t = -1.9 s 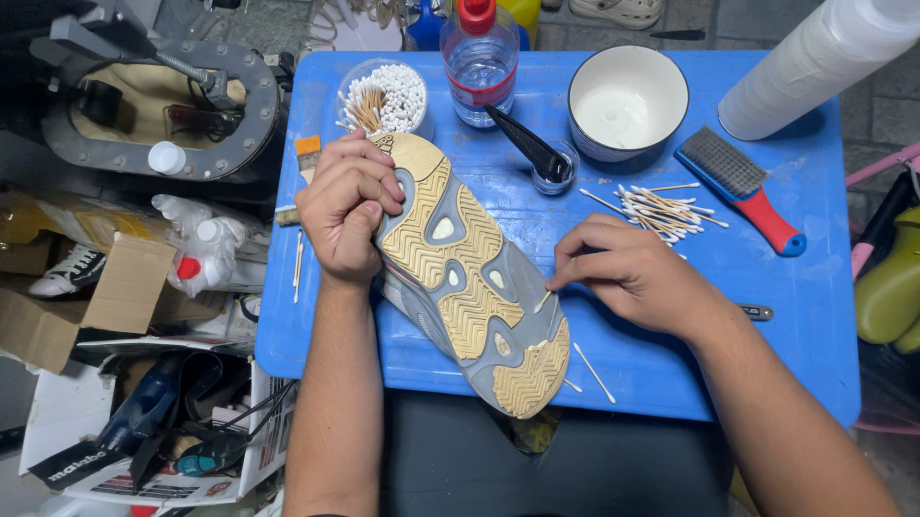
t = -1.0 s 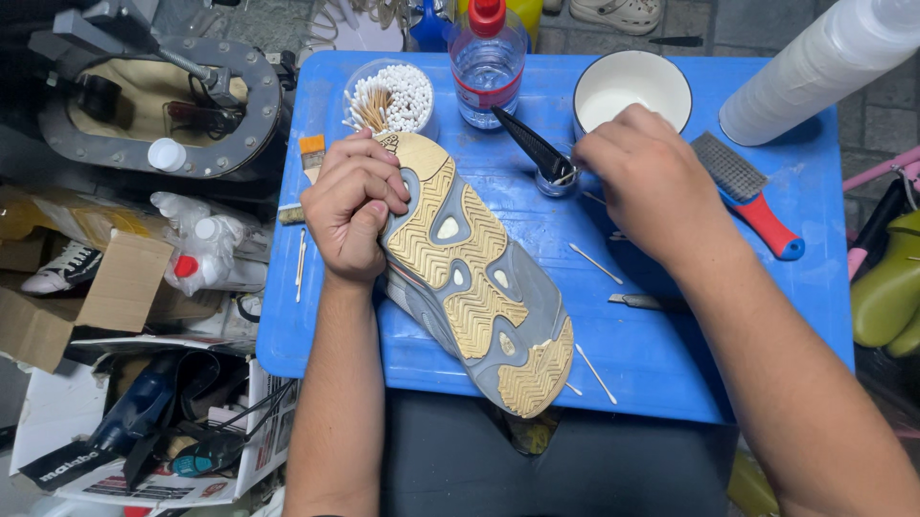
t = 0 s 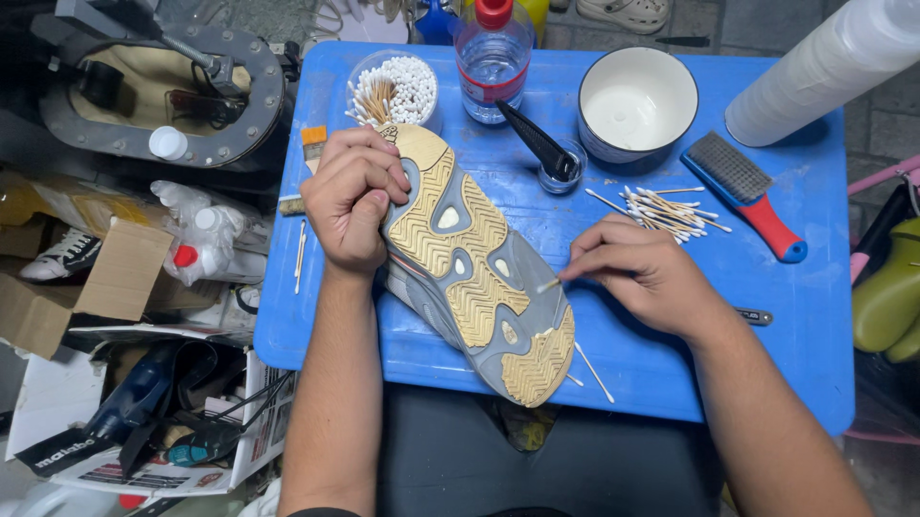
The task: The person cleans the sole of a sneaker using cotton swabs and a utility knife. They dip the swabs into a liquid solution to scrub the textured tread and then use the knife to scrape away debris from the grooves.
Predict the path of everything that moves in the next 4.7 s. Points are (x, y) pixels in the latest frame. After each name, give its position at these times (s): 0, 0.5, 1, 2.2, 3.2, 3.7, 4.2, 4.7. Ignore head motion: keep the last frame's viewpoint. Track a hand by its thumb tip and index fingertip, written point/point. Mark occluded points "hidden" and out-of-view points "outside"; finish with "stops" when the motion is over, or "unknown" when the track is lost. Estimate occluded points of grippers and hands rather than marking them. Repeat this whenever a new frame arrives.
wooden cotton swab: (553, 283) (581, 204) hidden (547, 263) (538, 252) (556, 277) (576, 183) (563, 199)
right hand: (588, 279)/(567, 272) (623, 215)/(601, 201) (606, 184)/(579, 170) (590, 254)/(564, 249) (572, 249)/(556, 246) (574, 254)/(561, 259) (626, 190)/(600, 180) (609, 205)/(588, 197)

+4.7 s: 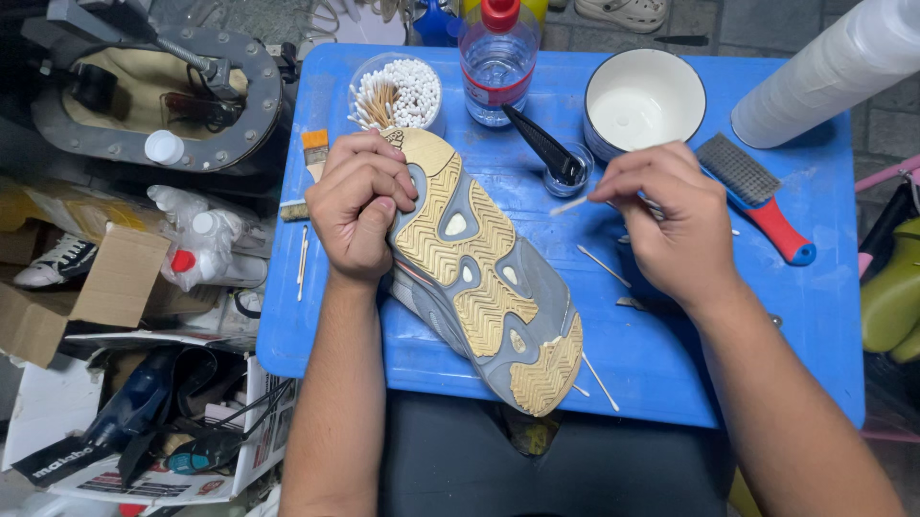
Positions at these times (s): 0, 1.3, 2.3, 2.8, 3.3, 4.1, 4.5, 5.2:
grey sneaker with tan sole: (477, 271) (482, 272) (478, 270) (463, 277) (482, 283) (475, 292) (469, 287) (463, 285)
wooden cotton swab: (572, 204) (601, 169) (592, 256) hidden hidden hidden hidden hidden
slim grey utility knife: (638, 304) (638, 304) (638, 304) (682, 326) (689, 303) (624, 300) (587, 319) (567, 330)
left hand: (393, 203)/(403, 203) (399, 204)/(406, 202) (396, 201)/(404, 199) (437, 246)/(435, 235) (507, 312)/(445, 241) (484, 286)/(440, 262) (455, 287)/(429, 273) (453, 290)/(426, 276)
right hand: (619, 210)/(598, 202) (633, 168)/(625, 161) (631, 252)/(624, 247) (664, 330)/(677, 303) (671, 308)/(656, 279) (625, 293)/(607, 269) (570, 308)/(562, 290) (548, 329)/(553, 315)

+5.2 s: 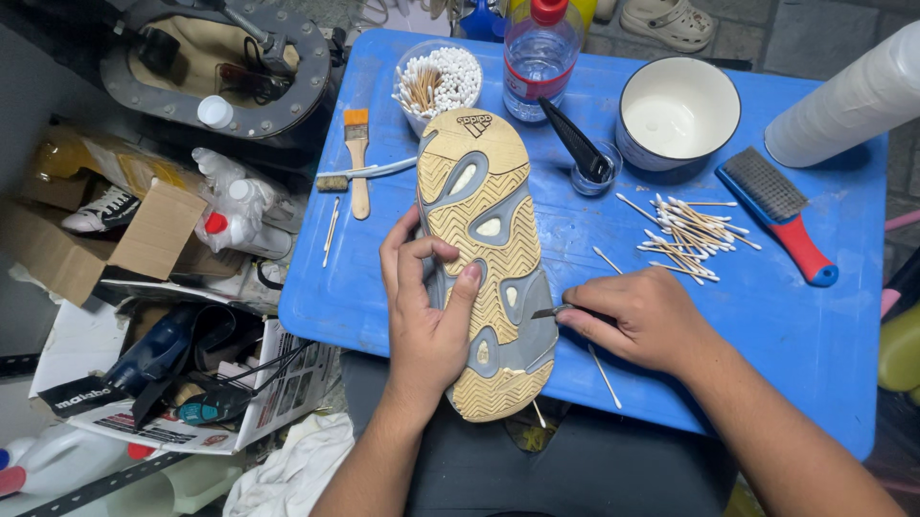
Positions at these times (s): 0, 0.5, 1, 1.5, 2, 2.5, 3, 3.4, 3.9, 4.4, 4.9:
left hand: (475, 268)/(451, 253) (477, 266)/(454, 248) (480, 262)/(457, 245) (486, 276)/(502, 265) stops
right hand: (564, 318)/(570, 306) (565, 317)/(575, 307) (563, 315)/(569, 305) (566, 312)/(574, 301) (568, 318)/(577, 315) (570, 314)/(595, 315) (570, 315)/(599, 314) (569, 319)/(603, 318) stops

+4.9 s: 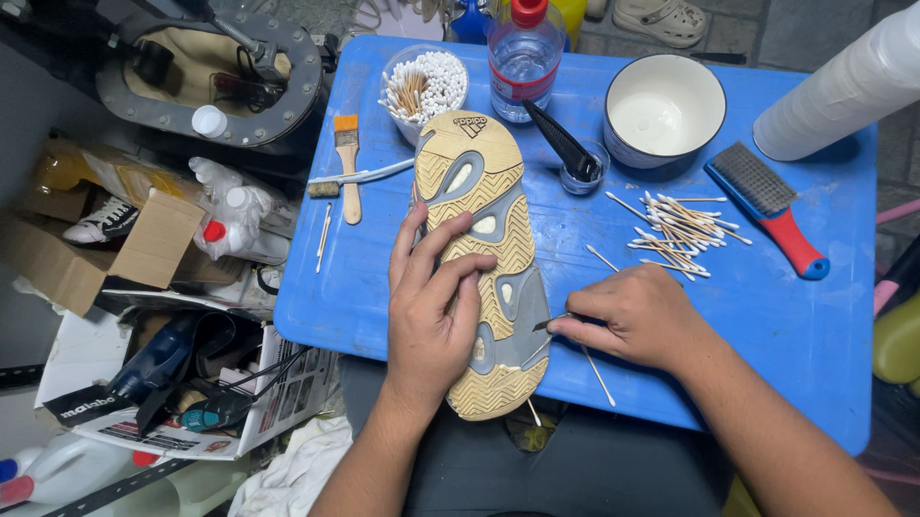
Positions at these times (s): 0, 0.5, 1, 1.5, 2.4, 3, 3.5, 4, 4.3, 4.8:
right hand: (553, 329)/(595, 324) (554, 330)/(591, 324) (551, 329)/(589, 323) (550, 329)/(587, 323) (554, 330)/(595, 325) (552, 330)/(594, 324) (552, 327)/(573, 317) stops

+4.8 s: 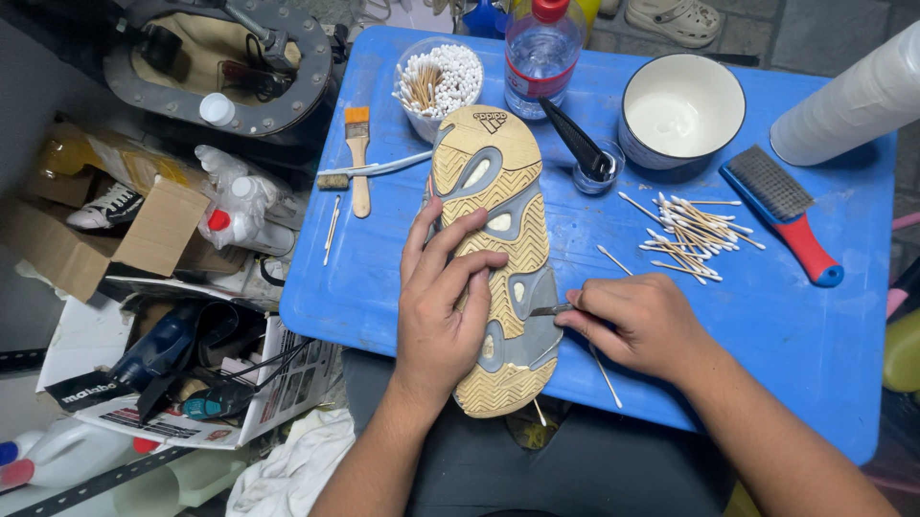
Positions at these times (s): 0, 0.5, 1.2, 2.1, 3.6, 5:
slim grey utility knife: (582, 307) (577, 319) (574, 326) (577, 324) (580, 305) (615, 296)
right hand: (560, 327)/(586, 320) (556, 334)/(583, 327) (553, 339)/(582, 331) (555, 340)/(579, 329) (584, 322)/(565, 300) (574, 315)/(574, 296)

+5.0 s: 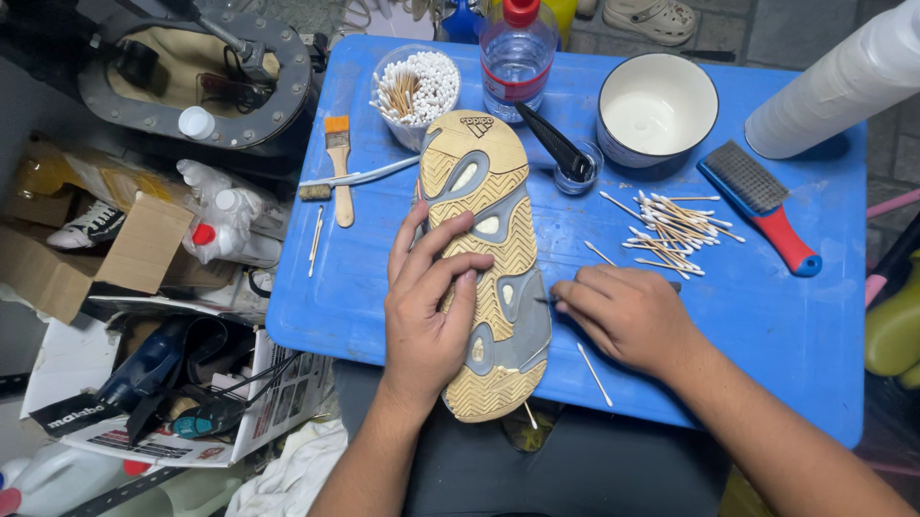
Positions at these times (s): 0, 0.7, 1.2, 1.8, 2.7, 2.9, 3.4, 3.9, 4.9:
slim grey utility knife: (598, 296) (604, 316) (603, 318) (600, 318) (672, 258) (676, 258) (686, 246) (600, 302) (599, 297)
left hand: (472, 274)/(488, 262) (470, 273)/(486, 262) (470, 273)/(486, 262) (470, 272)/(486, 261) (526, 359)/(535, 276) (536, 284)/(544, 264) (536, 339)/(540, 283) (517, 261)/(522, 240) (499, 253)/(514, 241)
right hand: (559, 316)/(558, 298) (544, 330)/(568, 325) (543, 331)/(568, 327) (541, 336)/(566, 332) (663, 244)/(655, 245) (656, 242)/(652, 241) (661, 233)/(667, 220) (580, 319)/(574, 296) (574, 325)/(556, 312)

